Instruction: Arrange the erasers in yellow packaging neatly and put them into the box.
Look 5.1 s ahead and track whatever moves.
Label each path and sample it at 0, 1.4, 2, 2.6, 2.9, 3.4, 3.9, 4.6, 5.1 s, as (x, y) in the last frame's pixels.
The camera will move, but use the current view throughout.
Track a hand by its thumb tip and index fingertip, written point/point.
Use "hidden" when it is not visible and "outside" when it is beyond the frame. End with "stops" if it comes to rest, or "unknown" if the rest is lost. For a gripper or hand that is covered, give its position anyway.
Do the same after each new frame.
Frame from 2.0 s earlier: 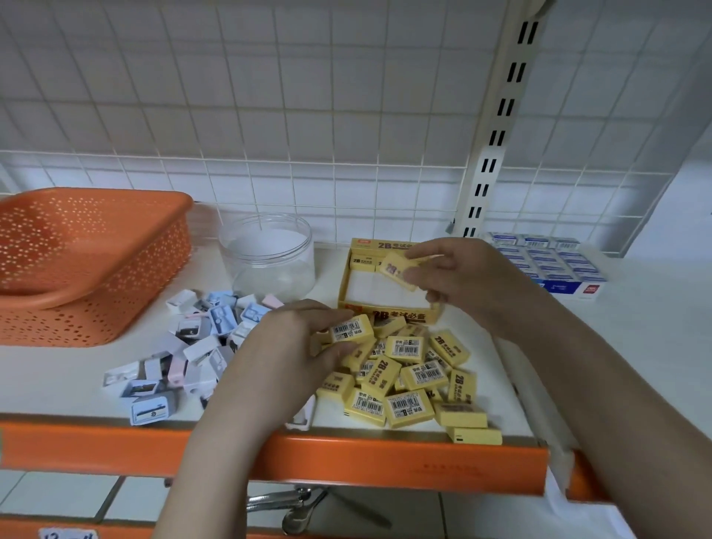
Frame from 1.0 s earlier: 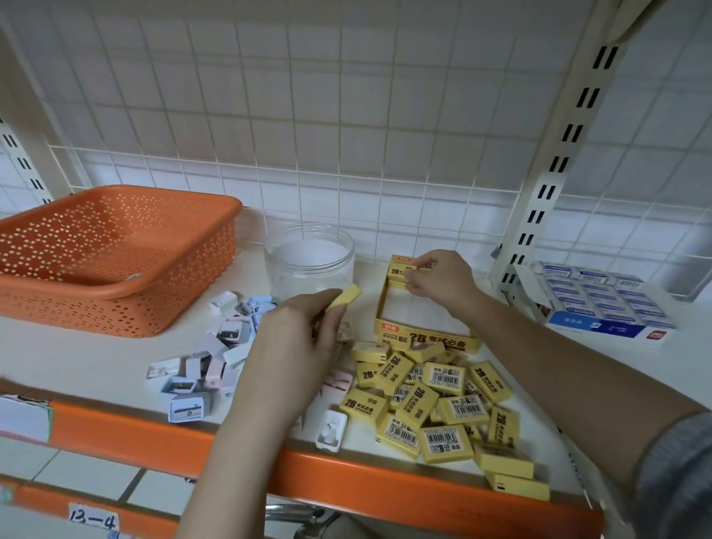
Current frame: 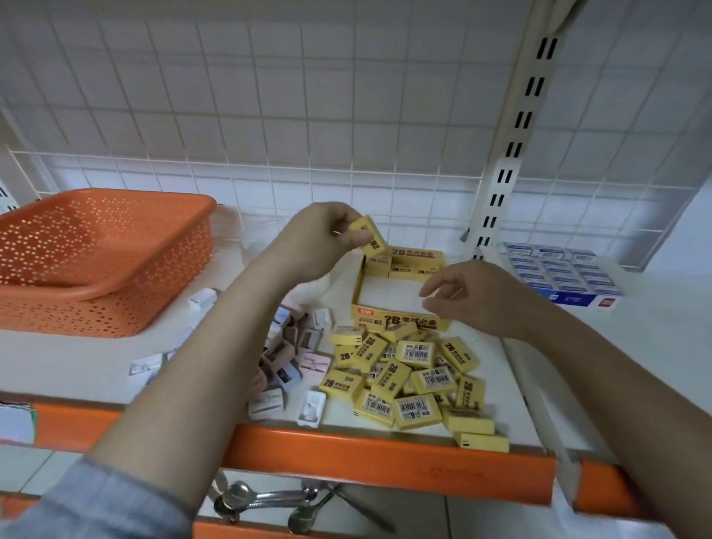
yellow 2B eraser: (368, 236) (407, 263) (403, 262) stops
yellow 2B eraser: (415, 353) (488, 325) (493, 324) (480, 325) (455, 318) (430, 259) (425, 263) stops
yellow 2B eraser: (368, 351) (368, 351) (368, 351) (368, 351) (368, 351) (370, 349) (368, 351) (362, 315) (363, 271)
left hand: (370, 232)/(368, 235) (415, 257)/(416, 256) (404, 270)/(410, 253) (393, 274)/(403, 270) (365, 310)/(376, 302) (384, 356)/(372, 325) (372, 351)/(366, 350) (365, 322)/(358, 291) (359, 272)/(362, 254)
right hand: (419, 301)/(417, 297) (487, 325)/(496, 318) (494, 333)/(498, 310) (475, 330)/(480, 311) (451, 321)/(446, 298) (429, 259)/(434, 244) (427, 259)/(429, 249) (424, 258)/(427, 256) (452, 275)/(449, 276)

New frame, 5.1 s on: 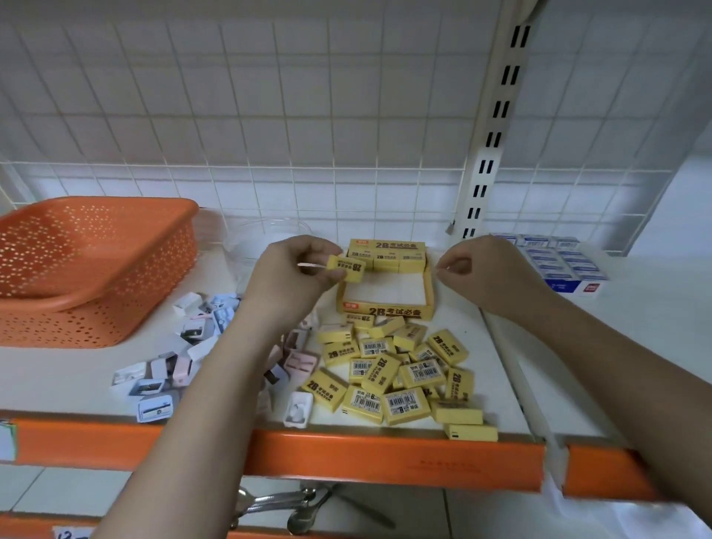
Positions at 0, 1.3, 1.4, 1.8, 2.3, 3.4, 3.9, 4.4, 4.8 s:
yellow 2B eraser: (347, 268) (368, 269) (368, 273) (369, 273) (367, 273) (359, 271) stops
yellow 2B eraser: (447, 347) (446, 343) (447, 341) (455, 342) (459, 342) (453, 316) (433, 313) (425, 267) (361, 260)
left hand: (343, 269)/(345, 250) (364, 262)/(375, 259) (363, 268)/(371, 260) (362, 275)/(357, 264) (358, 270)/(366, 254) (337, 274)/(345, 271) (340, 316)/(348, 305) (341, 323)/(350, 293) (322, 335)/(332, 302)
right hand: (437, 268)/(435, 269) (435, 343)/(431, 322) (435, 345)/(435, 321) (446, 349)/(444, 322) (451, 349)/(450, 319) (444, 325)/(437, 318) (416, 321)/(417, 302) (415, 273)/(412, 251) (375, 255)/(371, 255)

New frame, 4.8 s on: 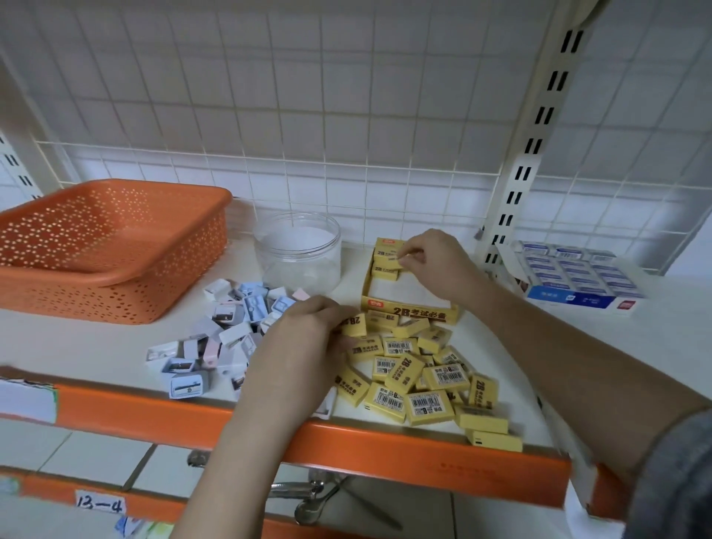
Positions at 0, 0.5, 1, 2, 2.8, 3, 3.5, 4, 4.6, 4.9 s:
yellow 2B eraser: (354, 325) (333, 329) (326, 319) (421, 270) (416, 274) stops
yellow 2B eraser: (446, 377) (446, 377) (446, 377) (446, 377) (445, 376) (444, 376) (461, 368) (465, 339) (461, 321) (470, 319)
left hand: (348, 330)/(359, 298) (332, 346)/(335, 305) (331, 330)/(330, 286) (425, 270)/(421, 259) (415, 276)/(411, 261) (417, 273)/(411, 261) (409, 266)/(408, 263) (390, 277)/(395, 275) (370, 352)/(371, 324) (369, 341)/(376, 310)
right hand: (402, 255)/(397, 255) (386, 266)/(386, 260) (392, 268)/(391, 258) (461, 359)/(454, 352) (453, 382)/(447, 353) (448, 385)/(442, 348) (459, 379)/(465, 354) (462, 358)/(480, 333) (472, 315)/(471, 311) (479, 298)/(475, 307)

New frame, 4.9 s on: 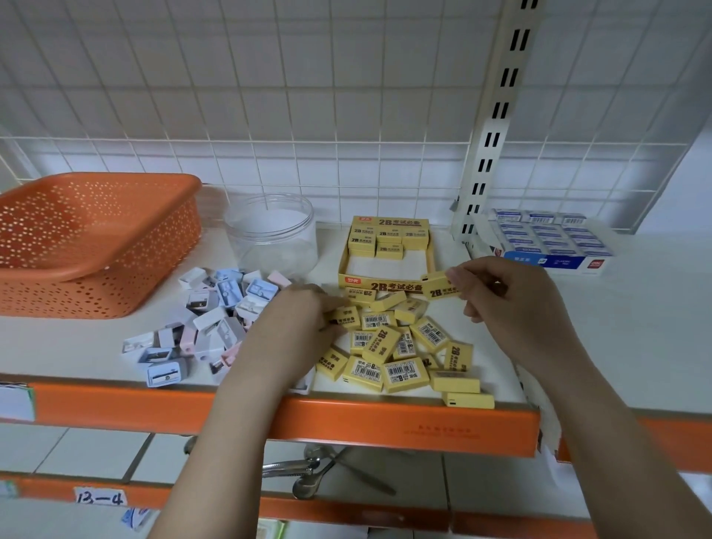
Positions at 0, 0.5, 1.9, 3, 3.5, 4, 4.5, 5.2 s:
yellow 2B eraser: (441, 287) (402, 233) (388, 243) stops
yellow 2B eraser: (343, 317) (326, 302) (327, 273) (419, 246) stops
yellow 2B eraser: (429, 335) (429, 335) (429, 335) (429, 335) (429, 335) (429, 335) (430, 331) (452, 291)
left hand: (347, 316)/(353, 286) (334, 309)/(327, 281) (324, 281)/(321, 243) (410, 248)/(410, 246) (425, 246)/(423, 227) (413, 240)/(415, 235) (383, 247)/(391, 237) (363, 301)/(368, 280)
right hand: (448, 265)/(445, 274) (411, 220)/(411, 234) (397, 255)/(407, 254) (454, 312)/(456, 293) (451, 310)/(450, 296) (444, 324)/(449, 301) (414, 338)/(428, 332) (442, 299)/(451, 290)

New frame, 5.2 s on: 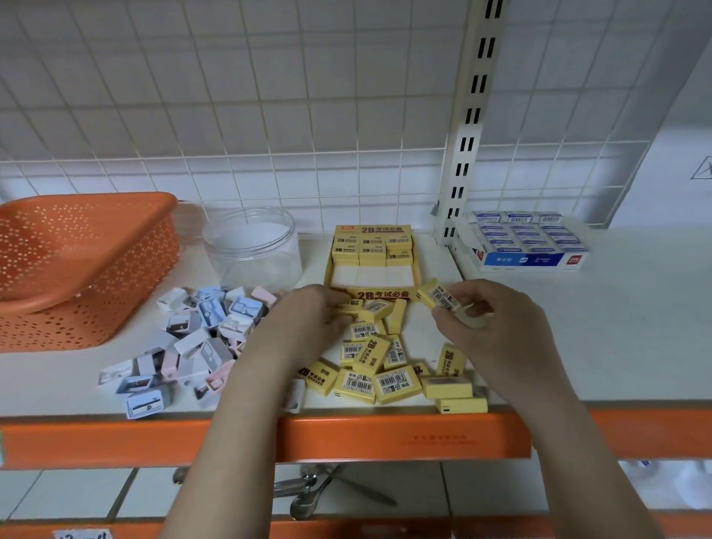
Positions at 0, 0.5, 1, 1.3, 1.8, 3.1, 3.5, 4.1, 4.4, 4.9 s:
yellow 2B eraser: (438, 297) (453, 286) (411, 229) (400, 250) stops
yellow 2B eraser: (348, 307) (348, 309) (326, 302) (319, 298) (319, 296) (342, 246) (355, 261) (348, 263) stops
left hand: (350, 312)/(354, 290) (345, 308)/(344, 293) (326, 304)/(320, 288) (327, 301)/(315, 274) (332, 296)/(319, 271) (361, 246)/(342, 241) (349, 249)/(348, 248) (335, 260)/(345, 248) (358, 271)/(345, 240) (364, 270)/(347, 246)
right hand: (429, 305)/(437, 295) (470, 265)/(449, 292) (411, 223)/(417, 231) (404, 244)/(413, 243) (403, 251)/(405, 236) (417, 290)/(412, 287) (414, 309)/(407, 306) (422, 330)/(410, 315) (463, 366)/(425, 350) (445, 340)/(438, 341)

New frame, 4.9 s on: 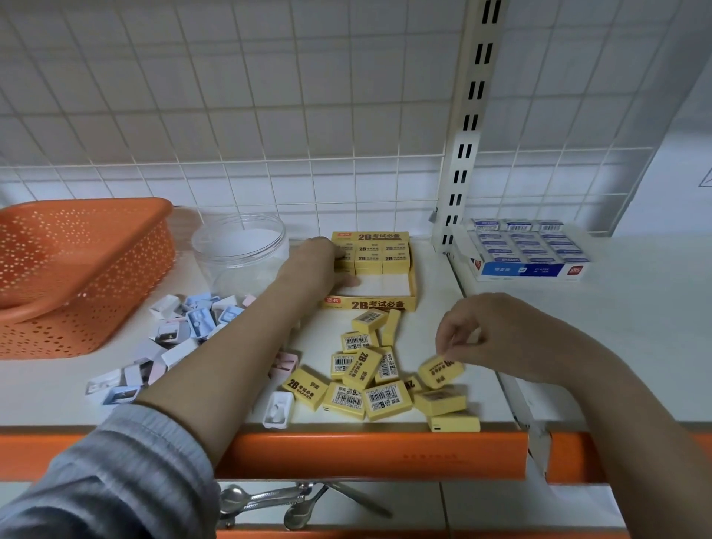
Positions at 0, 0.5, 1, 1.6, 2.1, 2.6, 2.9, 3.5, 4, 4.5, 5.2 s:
yellow 2B eraser: (441, 370) (436, 365) (434, 328) (413, 281) (357, 250) (339, 271) (338, 269) (338, 274) (338, 271) (338, 271) hidden
yellow 2B eraser: (368, 321) (368, 321) (367, 318) (335, 316) (302, 327) (297, 325) (292, 318) (278, 318) (300, 269) (370, 264) (369, 273)
yellow 2B eraser: (441, 401) (441, 401) (441, 401) (441, 401) (441, 401) (441, 401) (441, 401) (441, 401) (441, 401) (434, 408) (444, 374)
left hand: (360, 278)/(343, 253) (340, 275)/(341, 258) (387, 307)/(366, 307) (337, 312)/(333, 307) (312, 319)/(304, 301) (306, 320)/(296, 297) (298, 317)/(289, 295) (258, 298)/(278, 316) (302, 268)/(299, 264) (375, 258)/(372, 250) (372, 267)/(376, 255)
right hand: (439, 353)/(431, 355) (436, 375)/(416, 356) (426, 344)/(432, 325) (403, 296)/(405, 271) (343, 263)/(350, 245) (346, 276)/(346, 259) (343, 271)/(346, 258) (344, 272)/(346, 257) (396, 294)/(396, 288) (422, 414)/(406, 386) (429, 391)/(419, 361)

